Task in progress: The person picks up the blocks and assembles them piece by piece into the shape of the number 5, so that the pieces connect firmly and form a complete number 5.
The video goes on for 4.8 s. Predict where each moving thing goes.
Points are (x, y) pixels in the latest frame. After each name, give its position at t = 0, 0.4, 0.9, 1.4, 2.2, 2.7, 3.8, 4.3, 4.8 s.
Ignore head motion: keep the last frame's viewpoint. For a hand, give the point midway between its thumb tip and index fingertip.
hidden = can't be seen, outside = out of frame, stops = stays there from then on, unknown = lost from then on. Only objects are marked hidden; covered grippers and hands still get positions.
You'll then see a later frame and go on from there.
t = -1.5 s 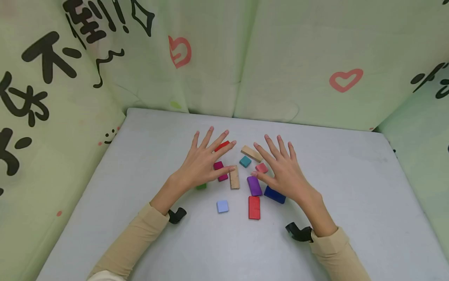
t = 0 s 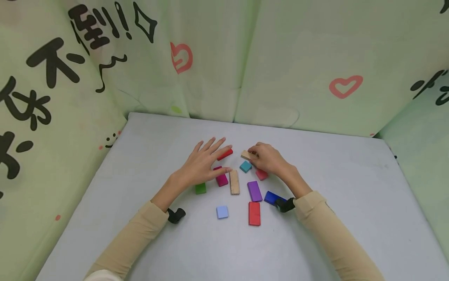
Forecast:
red rectangular block: (224, 154) (224, 154) (224, 154) (224, 154) (224, 155) (227, 155) (233, 155) stops

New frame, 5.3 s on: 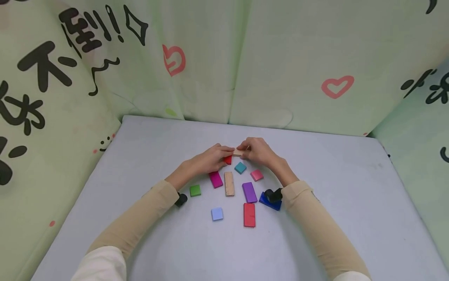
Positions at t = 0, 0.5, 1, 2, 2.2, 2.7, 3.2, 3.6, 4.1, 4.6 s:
pink square block: (257, 176) (257, 176) (257, 176) (257, 174) (256, 174) (257, 173) (258, 172) (259, 167) (261, 162) (260, 155)
right hand: (245, 151) (251, 151) (260, 158) (259, 174) (259, 174) (259, 175) (260, 173) (261, 168) (263, 162) (263, 156)

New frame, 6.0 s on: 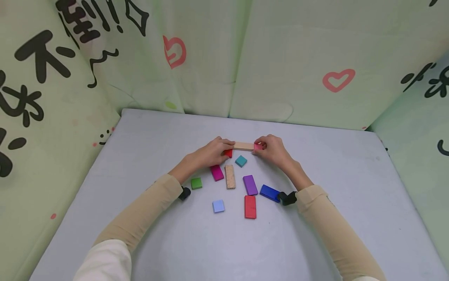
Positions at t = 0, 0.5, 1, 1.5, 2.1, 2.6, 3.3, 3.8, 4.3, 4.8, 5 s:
teal square block: (241, 161) (241, 161) (241, 161) (241, 161) (241, 161) (241, 161) (242, 159) (246, 164) (252, 172) (255, 183) (255, 184)
purple rectangular block: (250, 185) (250, 185) (250, 185) (250, 185) (250, 185) (250, 185) (250, 185) (250, 185) (250, 188) (253, 201) (253, 202)
red rectangular block: (250, 207) (250, 207) (250, 207) (250, 207) (250, 207) (250, 207) (250, 207) (250, 207) (250, 210) (248, 222) (247, 225)
left hand: (238, 152) (238, 152) (238, 152) (236, 153) (229, 159) (228, 169) (227, 174) stops
right hand: (260, 148) (259, 147) (259, 148) (261, 147) (256, 151) (245, 155) (242, 162) (246, 166) (251, 173) (256, 184) (256, 186)

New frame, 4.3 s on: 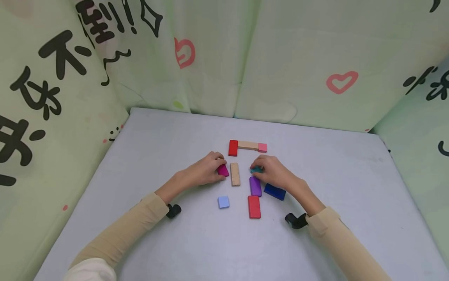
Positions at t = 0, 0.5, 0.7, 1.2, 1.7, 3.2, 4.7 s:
teal square block: (257, 170) (260, 181) (260, 183) hidden hidden (261, 184) (261, 184)
magenta rectangular block: (222, 169) (222, 169) (221, 169) (221, 168) (221, 169) (226, 167) (233, 163)
natural wood long block: (235, 174) (235, 174) (235, 174) (235, 174) (235, 174) (249, 165) (252, 162)
purple rectangular block: (255, 186) (258, 198) stops
red rectangular block: (255, 207) (253, 219) stops
left hand: (232, 171) (232, 171) (231, 170) (230, 169) (230, 170) (235, 171) (240, 166)
right hand: (256, 171) (261, 182) (261, 184) (249, 172) (243, 168) (253, 164) (257, 163)

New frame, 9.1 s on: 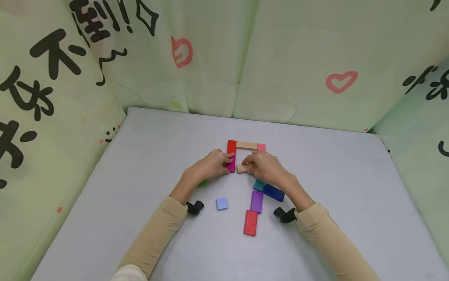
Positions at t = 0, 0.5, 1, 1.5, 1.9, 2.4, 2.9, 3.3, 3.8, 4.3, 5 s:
teal square block: (259, 186) (259, 186) (259, 186) (259, 186) (259, 186) (259, 186) (259, 186) (259, 186) (259, 186) (260, 184) (266, 174)
right hand: (251, 167) (250, 168) (249, 168) (249, 168) (251, 167) (262, 166) (269, 172) (268, 181) (262, 186) (263, 186) (270, 175)

